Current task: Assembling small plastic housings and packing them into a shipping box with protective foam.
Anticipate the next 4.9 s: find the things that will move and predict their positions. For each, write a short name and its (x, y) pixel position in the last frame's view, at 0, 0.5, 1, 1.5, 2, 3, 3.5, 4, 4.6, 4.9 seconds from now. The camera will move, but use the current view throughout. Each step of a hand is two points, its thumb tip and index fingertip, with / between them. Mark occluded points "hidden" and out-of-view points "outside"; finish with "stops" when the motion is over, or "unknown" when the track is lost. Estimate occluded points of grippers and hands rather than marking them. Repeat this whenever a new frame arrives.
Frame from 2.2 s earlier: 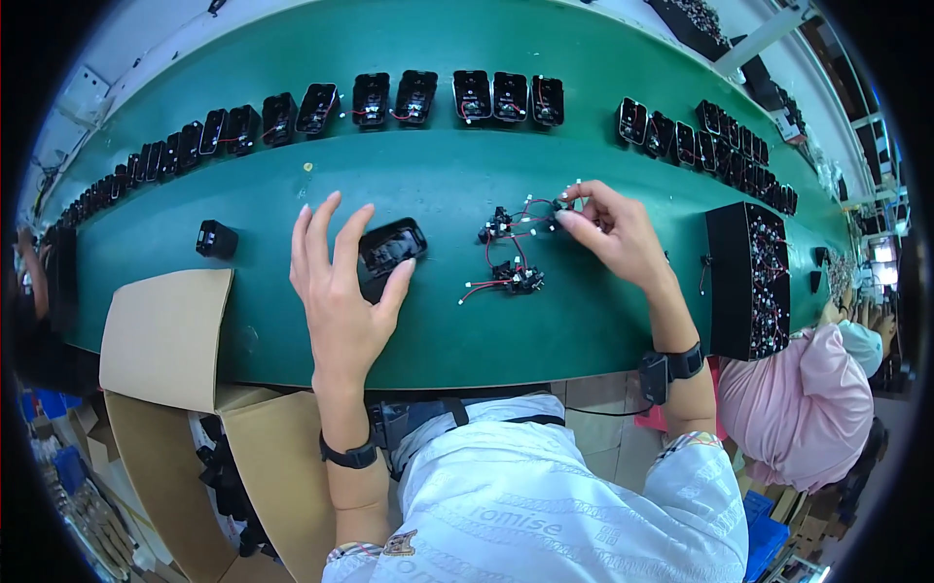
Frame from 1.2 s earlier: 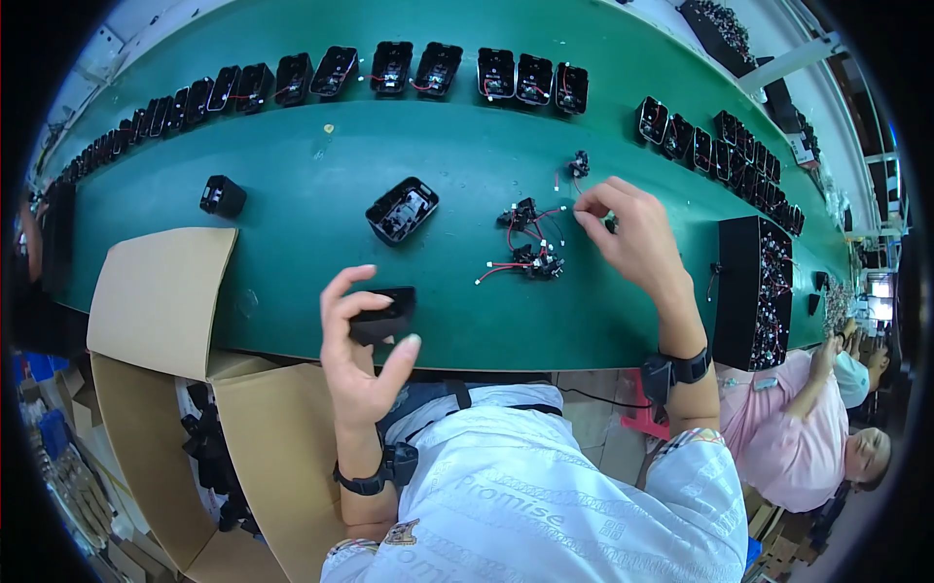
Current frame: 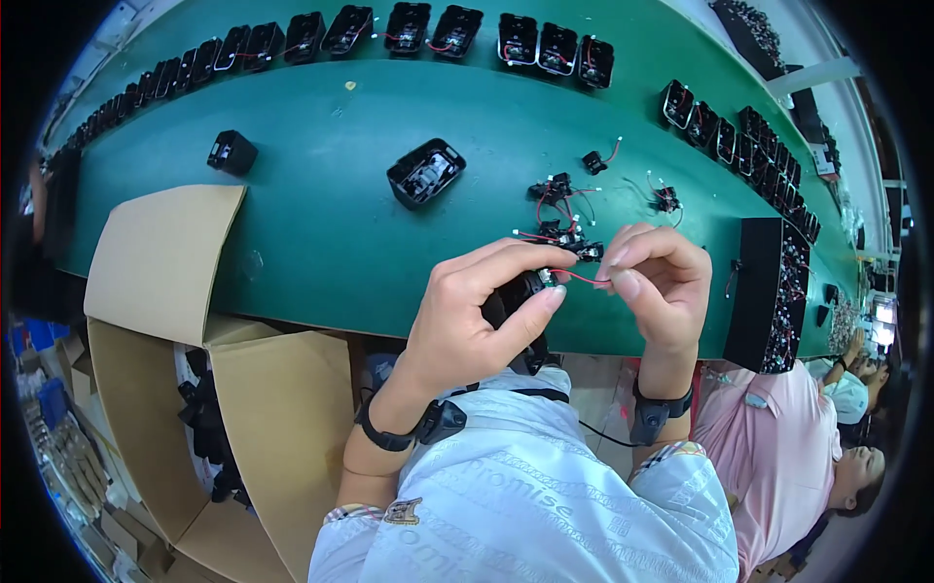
black plastic housing: (517, 303) (484, 319) (467, 343) (450, 353) (442, 343) (651, 75) (591, 60) (560, 46) stops
black plastic housing: (231, 152) (231, 152) (231, 152) (231, 152) (231, 152) (231, 152) (237, 158) (269, 169) (281, 192) (330, 225)
small circuit board with red wire: (544, 278) (520, 299) (517, 320) (479, 363) (456, 358) hidden hidden hidden hidden hidden
small circuit board with red wire: (594, 162) (594, 162) (594, 162) (594, 162) (594, 162) (594, 162) (594, 162) (594, 162) (575, 157) (596, 204)
left hand: (551, 298)/(564, 250) (511, 308)/(532, 251) (455, 294)/(479, 252) (409, 291)/(461, 234) (421, 278)/(443, 217) (368, 206)/(348, 170) (261, 145)/(224, 127) (286, 170)/(279, 141) (320, 200)/(315, 183) (350, 246)/(318, 191)
right hand: (618, 279)/(619, 257) (523, 312)/(530, 284) (530, 324)/(539, 308) (483, 366)/(494, 348) (472, 360)/(465, 345) (645, 107)/(654, 86) (583, 86)/(590, 61) (624, 152)/(644, 160) (580, 161)/(591, 151) (607, 205)/(592, 180)

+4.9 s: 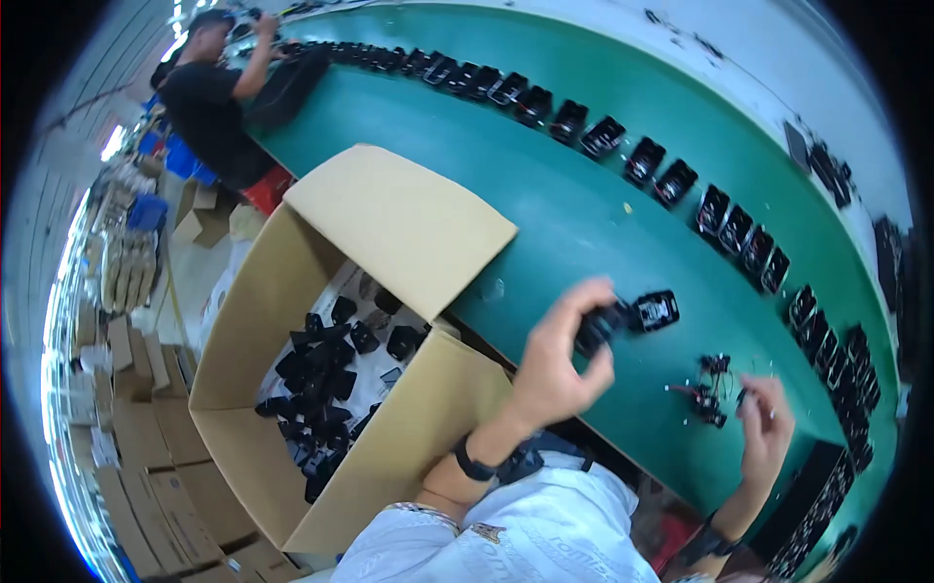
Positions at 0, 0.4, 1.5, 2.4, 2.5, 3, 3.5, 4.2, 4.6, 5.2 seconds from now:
black plastic housing: (601, 326) (669, 426) (648, 423) (657, 396) (652, 385) (663, 408) (658, 408) (664, 420) (658, 419) (698, 411)
small circuit board with red wire: (744, 398) (699, 399) (675, 445) (714, 414) (711, 418) (677, 430) (675, 428) (659, 433) (650, 429) hidden
left hand: (603, 347)/(610, 300) (677, 439)/(689, 423) (666, 436)/(659, 441) (653, 428)/(674, 389) (647, 415)/(666, 370) (645, 445)/(677, 375) (636, 446)/(677, 365) (646, 446)/(677, 358) (641, 434)/(679, 369) (694, 393)/(704, 364)
right hand: (748, 400)/(748, 380) (701, 407)/(705, 396) (674, 443)/(682, 435) (708, 424)/(719, 419) (705, 424)/(717, 419) (674, 434)/(688, 429) (669, 433)/(684, 427) (654, 436)/(668, 431) (639, 468)/(659, 435) (679, 456)/(695, 435)

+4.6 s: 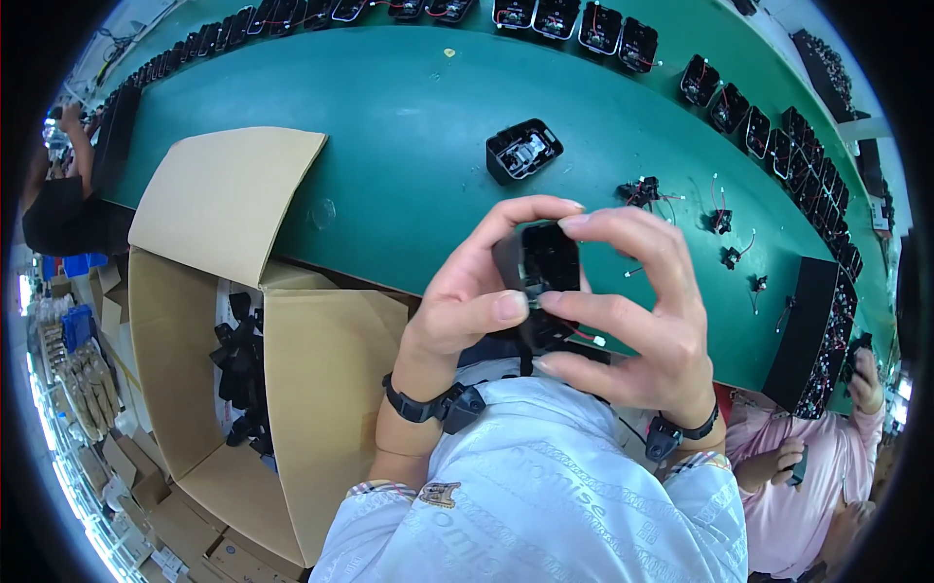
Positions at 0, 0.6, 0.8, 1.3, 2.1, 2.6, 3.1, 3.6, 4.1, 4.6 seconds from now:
black plastic housing: (540, 280) (607, 249) (608, 244) (699, 57) (660, 50) (652, 48) stops
black plastic housing: (524, 150) (524, 150) (524, 150) (524, 150) (524, 150) (524, 150) (509, 164) (601, 71) (658, 124) (686, 141)
small circuit board with red wire: (721, 223) (721, 223) (721, 223) (721, 223) (721, 223) (721, 223) (724, 192) (726, 160) (710, 176) (714, 159)
small black component with red wire: (722, 216) (722, 216) (722, 216) (722, 216) (722, 216) (722, 216) (721, 202) (725, 148) (707, 129) (707, 129)
left hand: (519, 310)/(563, 200) (590, 224)/(602, 183) (596, 223)/(588, 168) (465, 177)/(443, 135) (482, 169)/(478, 149) (532, 184)/(480, 114) (521, 191)/(492, 143) (616, 97)/(579, 35) (659, 133)/(663, 108) (690, 146)/(699, 132)
right hand: (560, 353)/(561, 301) (612, 320)/(625, 285) (621, 328)/(634, 292) (677, 85)/(694, 72) (647, 75)/(662, 63) (701, 101)/(705, 75) (701, 189)/(704, 184) (724, 152)/(710, 164) (719, 150)/(698, 163) (711, 177)/(716, 165)

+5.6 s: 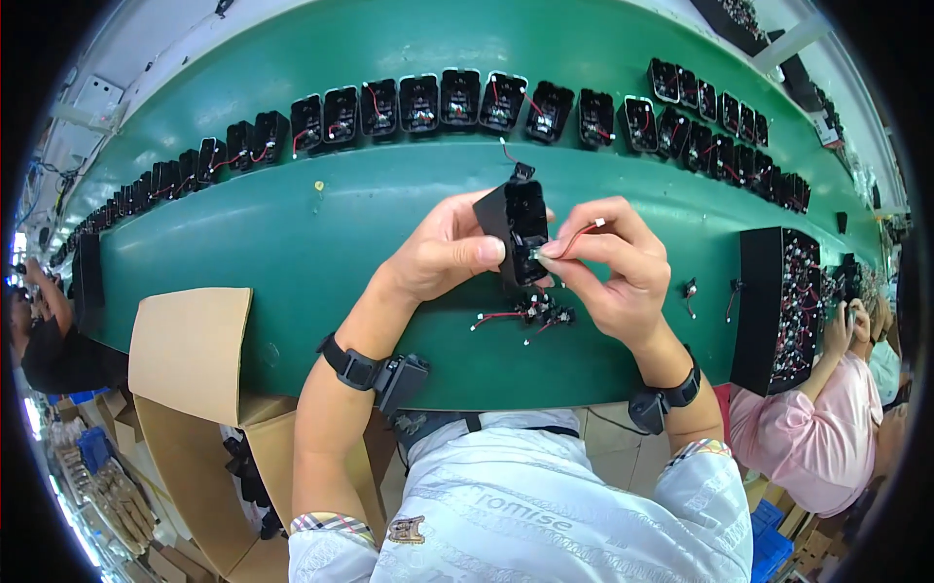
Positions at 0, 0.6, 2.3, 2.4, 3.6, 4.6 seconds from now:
black plastic housing: (514, 232) (522, 230) (564, 226) (566, 224) (556, 206) (579, 256)
left hand: (495, 248)/(539, 210) (508, 238)/(545, 208) (543, 183)/(561, 260) (543, 183)/(561, 260) (557, 194)/(550, 208) (577, 235)/(567, 249)
right hand: (554, 257)/(560, 245) (541, 261)/(547, 245) (581, 265)/(573, 234) (582, 266)/(573, 235) (582, 262)/(569, 218) (589, 276)/(597, 270)

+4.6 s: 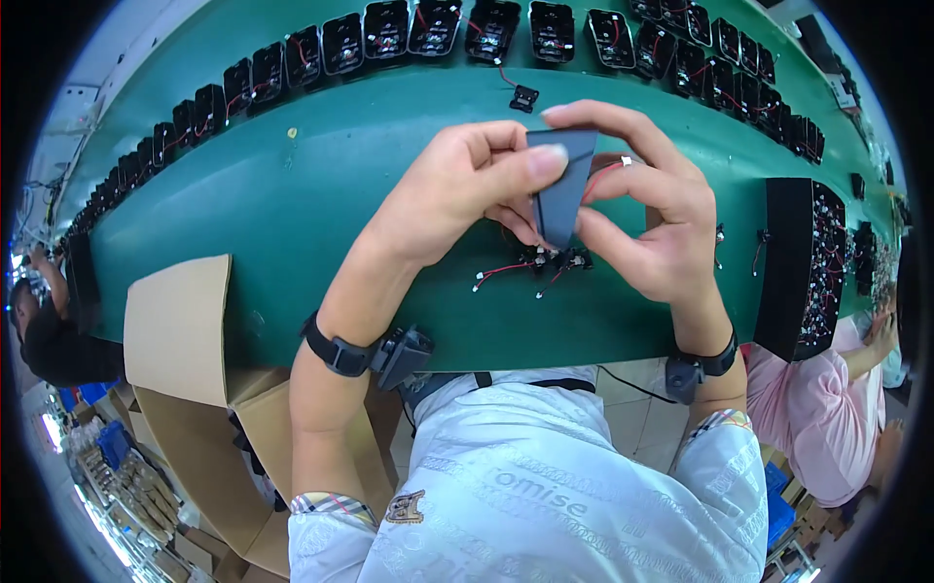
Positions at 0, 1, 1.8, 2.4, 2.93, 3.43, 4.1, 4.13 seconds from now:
black plastic housing: (560, 182) (558, 198) (495, 185) (487, 170) (506, 185) (510, 190) (843, 111) (844, 121)
left hand: (555, 153)/(547, 176) (483, 160)/(538, 192) (477, 141)/(483, 158) (482, 141)/(437, 170) (488, 136)/(470, 186) (481, 141)/(505, 177) (433, 119)/(439, 107) (428, 118)/(433, 106)
right hand: (576, 208)/(586, 199) (619, 93)/(492, 81) (550, 225)/(480, 161) (542, 184)/(480, 156) (570, 175)/(479, 154) (565, 189)/(475, 159) (835, 126)/(847, 122) (832, 134)/(841, 128)

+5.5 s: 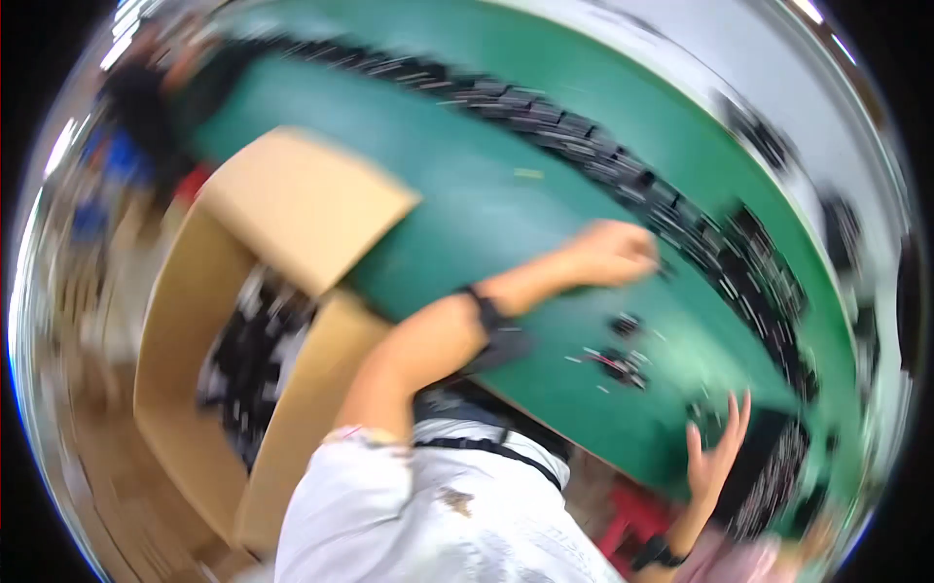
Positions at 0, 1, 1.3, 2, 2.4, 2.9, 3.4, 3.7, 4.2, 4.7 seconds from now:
bunch of black plastic housings: (255, 364) (255, 364) (271, 386) (282, 397) (288, 404) (301, 396) (308, 411) (310, 410) (300, 417) (282, 415)
left hand: (643, 269)/(638, 266) (243, 399)/(217, 407) (245, 393)/(234, 406) (235, 378)/(251, 394) (247, 373)/(266, 376) (269, 419)/(250, 426) (267, 429)/(279, 458) (275, 422)/(278, 448) (257, 414)/(295, 430) (245, 389)/(274, 400)
right hand: (694, 425)/(731, 392) (205, 326)/(208, 295) (248, 336)/(250, 293) (243, 384)/(262, 351) (255, 400)/(271, 372) (273, 325)/(286, 296) (291, 384)/(331, 343) (277, 377)/(325, 376) (255, 401)/(299, 376) (242, 396)/(276, 375)

